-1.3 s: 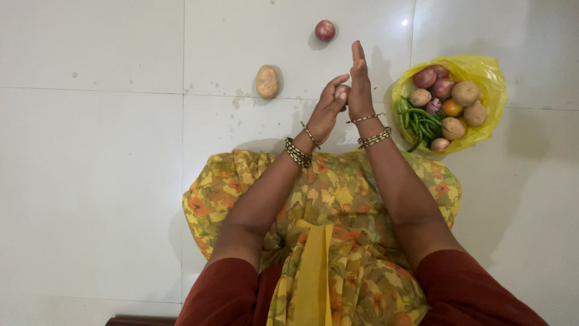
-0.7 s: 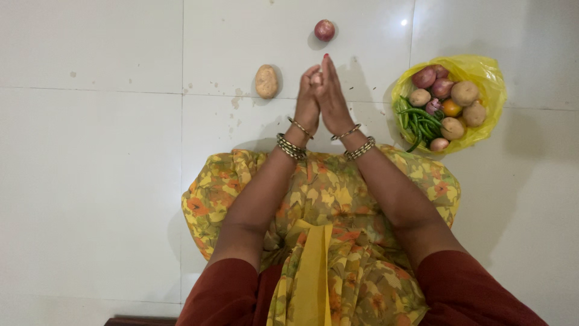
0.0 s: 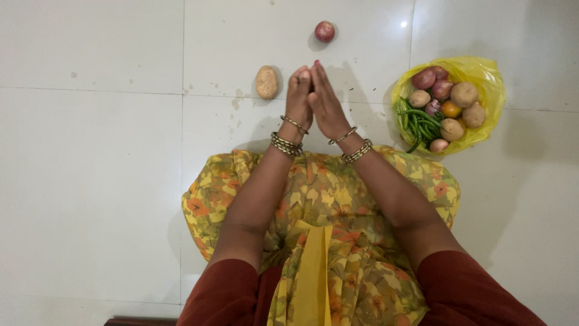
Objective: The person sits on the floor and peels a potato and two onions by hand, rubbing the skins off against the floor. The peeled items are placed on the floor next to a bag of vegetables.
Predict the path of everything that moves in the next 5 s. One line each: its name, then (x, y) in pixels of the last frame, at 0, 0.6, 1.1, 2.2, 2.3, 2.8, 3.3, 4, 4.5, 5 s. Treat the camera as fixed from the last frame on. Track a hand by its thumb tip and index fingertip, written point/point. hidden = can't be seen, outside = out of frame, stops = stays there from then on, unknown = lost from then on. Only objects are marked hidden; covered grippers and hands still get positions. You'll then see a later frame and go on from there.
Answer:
small pinkish onion: (308, 79) (341, 94) (303, 78) (326, 88) (337, 92) (303, 78) (340, 93) (322, 85) (317, 79) (326, 85)
left hand: (304, 71)/(308, 67) (343, 94)/(345, 85) (298, 71)/(302, 68) (328, 81)/(334, 73) (337, 86)/(344, 79) (295, 71)/(301, 66) (340, 92)/(347, 83) (323, 79)/(331, 77) (318, 77)/(315, 71) (325, 77)/(335, 77)
right hand: (312, 95)/(315, 65) (362, 64)/(357, 47) (305, 102)/(309, 70) (328, 77)/(338, 49) (350, 65)/(348, 45) (303, 105)/(307, 71) (362, 63)/(354, 48) (327, 80)/(334, 52) (320, 86)/(324, 56) (333, 79)/(336, 51)

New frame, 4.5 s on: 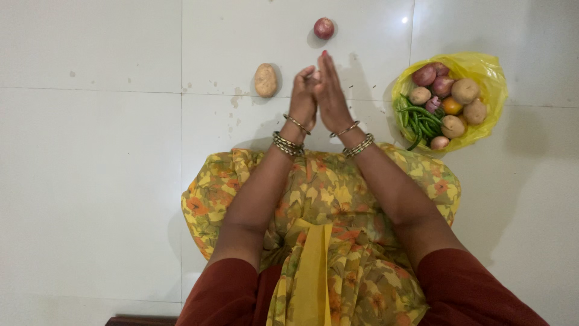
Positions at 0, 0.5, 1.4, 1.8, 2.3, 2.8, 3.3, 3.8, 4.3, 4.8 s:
small pinkish onion: (315, 78) (324, 83) (325, 85) (320, 81) (326, 85) (301, 75) (336, 90) (307, 75) (322, 84) (340, 36)
left hand: (316, 76)/(314, 69) (323, 75)/(333, 75) (325, 79)/(332, 77) (319, 78)/(320, 73) (324, 80)/(334, 82) (299, 64)/(307, 69) (339, 87)/(346, 83) (301, 67)/(312, 67) (310, 68)/(329, 80) (303, 69)/(305, 66)
right hand: (318, 84)/(322, 54) (331, 77)/(334, 49) (329, 74)/(332, 51) (323, 76)/(331, 52) (330, 71)/(335, 47) (305, 95)/(309, 64) (353, 61)/(341, 46) (310, 92)/(313, 63) (322, 97)/(319, 74) (334, 41)/(345, 20)

